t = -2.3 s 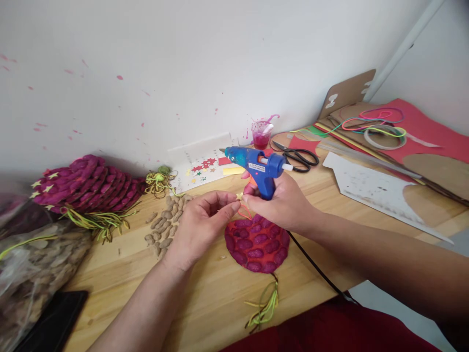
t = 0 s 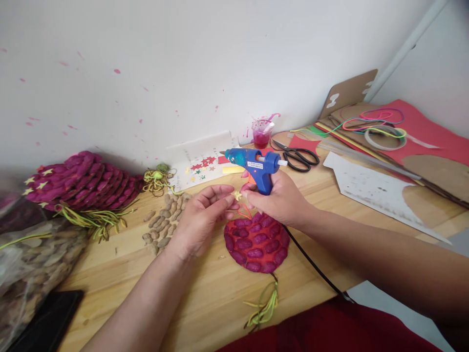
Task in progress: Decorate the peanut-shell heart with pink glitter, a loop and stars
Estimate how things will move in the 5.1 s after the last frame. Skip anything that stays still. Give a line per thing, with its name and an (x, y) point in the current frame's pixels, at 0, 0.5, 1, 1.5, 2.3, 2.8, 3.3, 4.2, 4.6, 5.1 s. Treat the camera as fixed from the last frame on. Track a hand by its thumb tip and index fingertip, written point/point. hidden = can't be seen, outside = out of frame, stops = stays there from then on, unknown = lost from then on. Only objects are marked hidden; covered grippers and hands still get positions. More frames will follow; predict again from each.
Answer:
blue hot glue gun: (256, 165) (256, 165) (258, 162) (258, 161) (257, 162) (253, 165) (253, 164) (281, 188) (293, 238) (279, 246)
small gold star: (237, 195) (238, 196) (238, 194) (239, 193) (237, 194) (235, 197) (235, 199) (228, 231) (222, 234) (222, 237)
left hand: (240, 198)/(233, 191) (232, 195)/(226, 191) (238, 198)/(234, 199) (240, 201)/(237, 199) (240, 199)/(236, 199) (236, 199)/(233, 202) (234, 199)/(230, 205) (227, 232)/(224, 236) (222, 236)/(219, 242) (221, 241)/(218, 247)
right hand: (244, 195)/(244, 182) (245, 194)/(243, 180) (241, 194)/(245, 177) (241, 191)/(246, 179) (241, 194)/(246, 179) (239, 196)/(241, 182) (240, 200)/(241, 179) (266, 204)/(274, 214) (286, 255)/(318, 286) (271, 267)/(283, 279)

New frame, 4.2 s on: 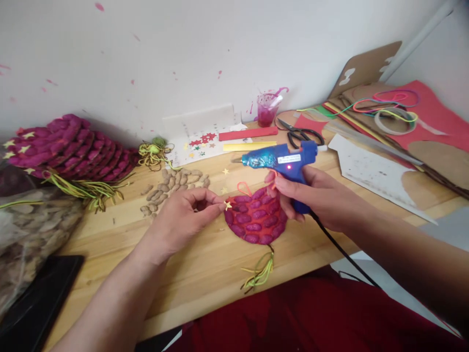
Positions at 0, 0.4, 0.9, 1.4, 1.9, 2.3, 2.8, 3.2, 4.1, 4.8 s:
blue hot glue gun: (287, 161) (294, 212) (279, 219) (278, 218) (277, 216) (276, 216) (276, 217) (286, 192) stops
small gold star: (228, 205) (221, 208) (222, 211) (223, 211) (223, 211) (223, 210) (227, 211) (226, 213) (230, 217) (229, 217)
left hand: (227, 206)/(223, 210) (222, 210)/(218, 216) (221, 214)/(218, 220) (219, 214)/(217, 220) (220, 214)/(217, 220) (221, 215)/(218, 219) (225, 214)/(222, 220) (222, 219)/(221, 221) (226, 221)/(222, 224) (222, 218)/(216, 221)
right hand: (270, 177)/(277, 190) (286, 226)/(313, 254) (270, 236)/(280, 249) (268, 238)/(273, 243) (267, 238)/(276, 245) (267, 235)/(272, 243) (268, 236)/(286, 249) (281, 200)/(285, 225) (280, 200)/(289, 222) (280, 199)/(286, 219)

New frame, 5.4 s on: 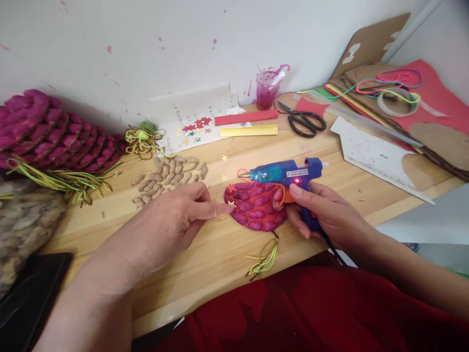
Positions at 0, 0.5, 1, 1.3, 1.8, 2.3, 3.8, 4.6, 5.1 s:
blue hot glue gun: (292, 175) (292, 174) (293, 175) (293, 175) (298, 174) (299, 174) (302, 189) (297, 190) (297, 191)
small gold star: (224, 178) (224, 178) (224, 178) (224, 178) (224, 178) (224, 177) (231, 202) stops
left hand: (210, 209)/(227, 220) (212, 208)/(229, 218) (210, 208)/(239, 211) (213, 210)/(236, 210) (217, 180)/(216, 183) (221, 173)/(223, 176) (231, 196)/(230, 192) (232, 196)/(230, 192) (235, 198)/(232, 194)
right hand: (287, 183)/(289, 203) (287, 183)/(292, 207) (287, 183)/(291, 205) (288, 183)/(292, 205) (291, 182)/(293, 206) (294, 183)/(296, 209) (297, 208)/(308, 221) (292, 207)/(313, 221) (292, 207)/(313, 221)

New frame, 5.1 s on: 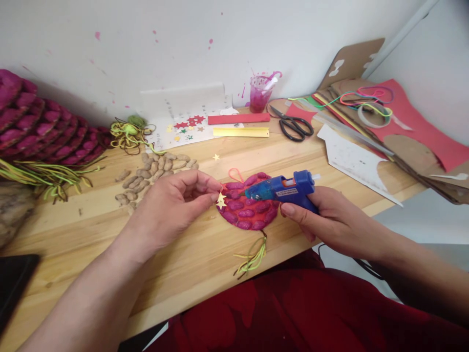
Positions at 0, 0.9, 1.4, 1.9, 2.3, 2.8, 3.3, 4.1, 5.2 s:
blue hot glue gun: (285, 191) (285, 190) (292, 184) (299, 171) stops
small gold star: (221, 198) (221, 197) (223, 196) (238, 198) stops
left hand: (225, 196)/(223, 193) (224, 194)/(222, 191) (228, 194)/(222, 191) (242, 197)/(240, 191) (241, 199)/(242, 190) (237, 197)/(240, 190) (226, 201)/(238, 199) (225, 207)/(242, 201) (199, 170)/(204, 170)
right hand: (280, 205)/(299, 220) (279, 206)/(300, 222) (288, 203)/(302, 219) (295, 176)/(293, 197) (297, 177)/(292, 198) (295, 177)/(294, 199) (297, 178)/(296, 198) (297, 176)/(293, 198) (297, 177)/(295, 202)

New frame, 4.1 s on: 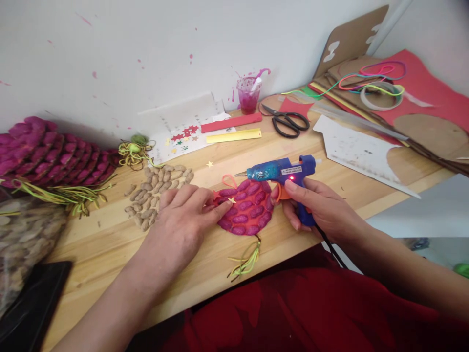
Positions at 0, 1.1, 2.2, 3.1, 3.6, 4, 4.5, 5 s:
blue hot glue gun: (288, 172) (289, 171) (290, 172) (280, 219) (275, 225) stops
small gold star: (210, 164) (210, 164) (207, 162) (212, 219) (214, 224) stops
left hand: (216, 213)/(233, 205) (192, 179)/(197, 178) (204, 163)/(202, 164) (212, 219)/(209, 212) (213, 225)/(213, 212) stops
right hand: (282, 178)/(284, 199) (282, 178)/(286, 203) (284, 180)/(290, 208) (272, 240)/(303, 262) (265, 245)/(294, 259) (263, 244)/(296, 261) (261, 244)/(295, 259) (261, 248)/(294, 261)

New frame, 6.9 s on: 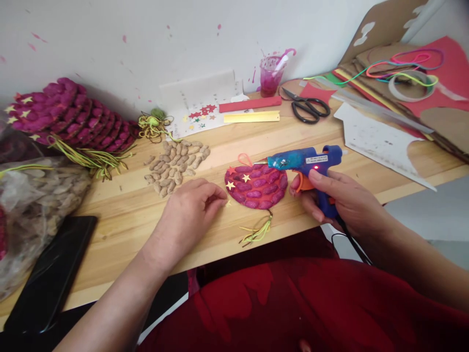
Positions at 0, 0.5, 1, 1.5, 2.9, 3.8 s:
small gold star: (228, 203) (228, 203) (228, 203) (226, 203) (242, 198) (243, 197)
left hand: (220, 198)/(224, 201) (218, 201)/(221, 205) (220, 202)/(225, 202) (219, 202)/(221, 206) (242, 198)/(239, 190) (226, 201)/(240, 193)

